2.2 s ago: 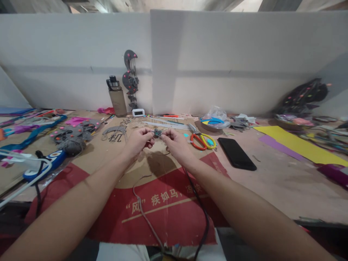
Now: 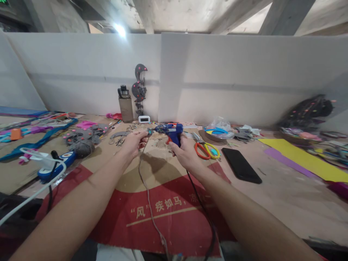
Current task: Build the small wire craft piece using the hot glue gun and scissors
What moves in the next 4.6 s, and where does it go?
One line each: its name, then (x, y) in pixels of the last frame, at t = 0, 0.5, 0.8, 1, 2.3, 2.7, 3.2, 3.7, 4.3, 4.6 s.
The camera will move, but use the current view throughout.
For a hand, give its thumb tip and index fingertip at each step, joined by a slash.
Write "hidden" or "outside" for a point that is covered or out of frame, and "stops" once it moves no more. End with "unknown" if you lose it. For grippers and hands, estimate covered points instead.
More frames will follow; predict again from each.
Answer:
small gray yarn-wrapped wire star with trailing yarn: (150, 132) (151, 132) (151, 132) (150, 132) (152, 132) (160, 135) (163, 140) stops
blue hot glue gun: (172, 132) (170, 134) (170, 134) (170, 134) (179, 142) (187, 145) (187, 145) (187, 145) hidden hidden
left hand: (149, 132)/(147, 134) (150, 133)/(148, 134) (151, 133)/(149, 134) (151, 133)/(148, 134) (152, 133)/(148, 134) (160, 138)/(156, 137) (162, 141)/(159, 139) (162, 142)/(159, 140) (164, 143)/(160, 141) (164, 143)/(162, 142)
right hand: (170, 142)/(170, 137) (169, 144)/(168, 134) (170, 144)/(169, 133) (169, 144)/(168, 134) (178, 146)/(181, 149) (161, 143)/(166, 136) (163, 146)/(165, 147) (168, 144)/(169, 144) (167, 141)/(170, 145) (168, 141)/(171, 141)

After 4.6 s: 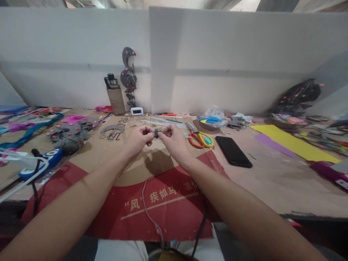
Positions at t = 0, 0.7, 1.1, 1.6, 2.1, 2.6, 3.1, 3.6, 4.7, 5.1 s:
small gray yarn-wrapped wire star with trailing yarn: (156, 133) (158, 134) (157, 135) (157, 136) (156, 136) (156, 135) (159, 135) (155, 134) (153, 130) (144, 122)
left hand: (156, 135)/(154, 134) (158, 134)/(156, 135) (158, 135)/(156, 136) (158, 137)/(156, 138) (156, 137)/(154, 137) (157, 136)/(153, 135) (160, 136)/(158, 134) (158, 136)/(155, 135) (154, 129)/(151, 131) (145, 123)/(142, 124)
right hand: (159, 132)/(163, 133) (159, 134)/(159, 134) (159, 135)/(159, 135) (159, 136)/(160, 137) (158, 134)/(158, 136) (159, 134)/(158, 136) (161, 134)/(162, 136) (160, 134)/(161, 138) (156, 133)/(156, 141) (148, 145)/(148, 151)

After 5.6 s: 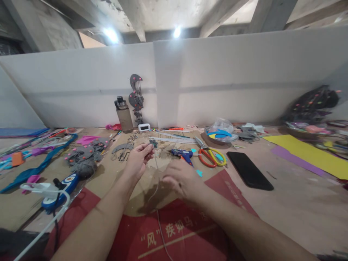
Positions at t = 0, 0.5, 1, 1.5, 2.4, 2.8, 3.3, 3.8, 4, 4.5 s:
blue hot glue gun: (183, 154) (184, 155) (183, 141) (175, 147) (173, 148) (173, 149) (173, 148) (181, 149) (181, 155) (187, 160)
right hand: (162, 178)/(164, 181) (186, 163)/(189, 161) (181, 155)/(178, 147) (175, 158)/(172, 150) (173, 159)/(170, 151) (172, 160)/(170, 150) (173, 160)/(170, 151) (181, 156)/(183, 157) (183, 155)/(188, 156) (155, 152)/(160, 148)

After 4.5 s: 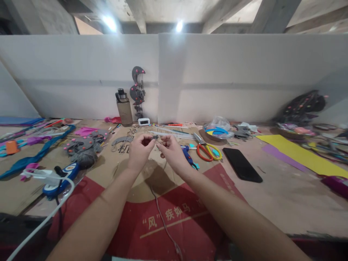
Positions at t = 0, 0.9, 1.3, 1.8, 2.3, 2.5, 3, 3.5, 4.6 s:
small gray yarn-wrapped wire star with trailing yarn: (156, 138) (156, 138) (155, 139) (161, 140) (162, 146) (162, 147) (159, 143) (153, 138) (145, 135)
left hand: (154, 140)/(153, 139) (156, 140)/(155, 141) (155, 141)/(155, 143) (161, 142)/(161, 143) (163, 151)/(165, 150) (163, 151)/(164, 150) (160, 144)/(158, 144) (154, 139)/(153, 139) (146, 136)/(143, 138)
right hand: (157, 143)/(161, 140) (159, 141)/(157, 147) (158, 141)/(159, 148) (163, 140)/(163, 143) (166, 148)/(165, 148) (165, 147)/(164, 149) (163, 146)/(163, 148) (160, 147)/(158, 151) (179, 153)/(181, 152)

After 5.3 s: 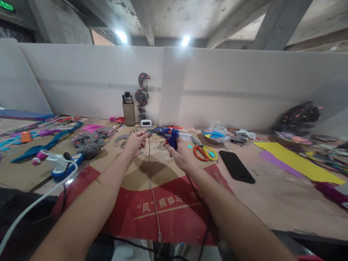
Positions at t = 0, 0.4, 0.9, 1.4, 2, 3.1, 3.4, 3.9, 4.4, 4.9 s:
small gray yarn-wrapped wire star with trailing yarn: (150, 133) (150, 133) (151, 133) (151, 133) (152, 133) (159, 135) (159, 135) (158, 137) (163, 142) (163, 144)
blue hot glue gun: (170, 136) (169, 136) (168, 137) (169, 137) (174, 142) (184, 149) stops
left hand: (151, 133)/(150, 136) (152, 134)/(150, 136) (153, 134)/(150, 136) (153, 134)/(151, 136) (153, 135)/(151, 135) (158, 136)/(157, 136) (158, 137)/(157, 137) (158, 138)/(158, 139) (161, 140)/(162, 143) (163, 145)/(163, 146)
right hand: (167, 144)/(166, 140) (166, 145)/(166, 140) (166, 144)/(166, 139) (167, 145)/(166, 140) (174, 148)/(175, 149) (161, 136)/(161, 141) (160, 137)/(160, 142) (160, 137)/(161, 143) (166, 140)/(167, 143) (164, 143)/(163, 145)

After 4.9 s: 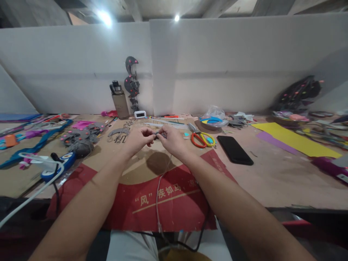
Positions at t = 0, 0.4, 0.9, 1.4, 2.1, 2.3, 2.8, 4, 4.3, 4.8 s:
small gray yarn-wrapped wire star with trailing yarn: (157, 136) (148, 129) (124, 117) (128, 117) (135, 118) (136, 118) (137, 119) (136, 118) (139, 121) (149, 124)
blue hot glue gun: (177, 139) (177, 139) (177, 139) (168, 140) (159, 122) (159, 121) (157, 123) (161, 122) (165, 129) hidden
left hand: (157, 136)/(157, 137) (147, 131)/(147, 130) (123, 118)/(122, 118) (126, 118)/(126, 119) (135, 121)/(132, 124) (136, 121)/(134, 123) (137, 121)/(136, 123) (137, 120)/(135, 121) (139, 123)/(136, 122) (150, 127)/(145, 129)
right hand: (158, 134)/(157, 136) (155, 135)/(153, 134) (146, 148)/(134, 145) (171, 145)/(175, 145) (158, 133)/(157, 126) (158, 132)/(157, 127) (157, 133)/(157, 124) (159, 132)/(159, 127) (165, 137)/(167, 137) (155, 130)/(160, 128)

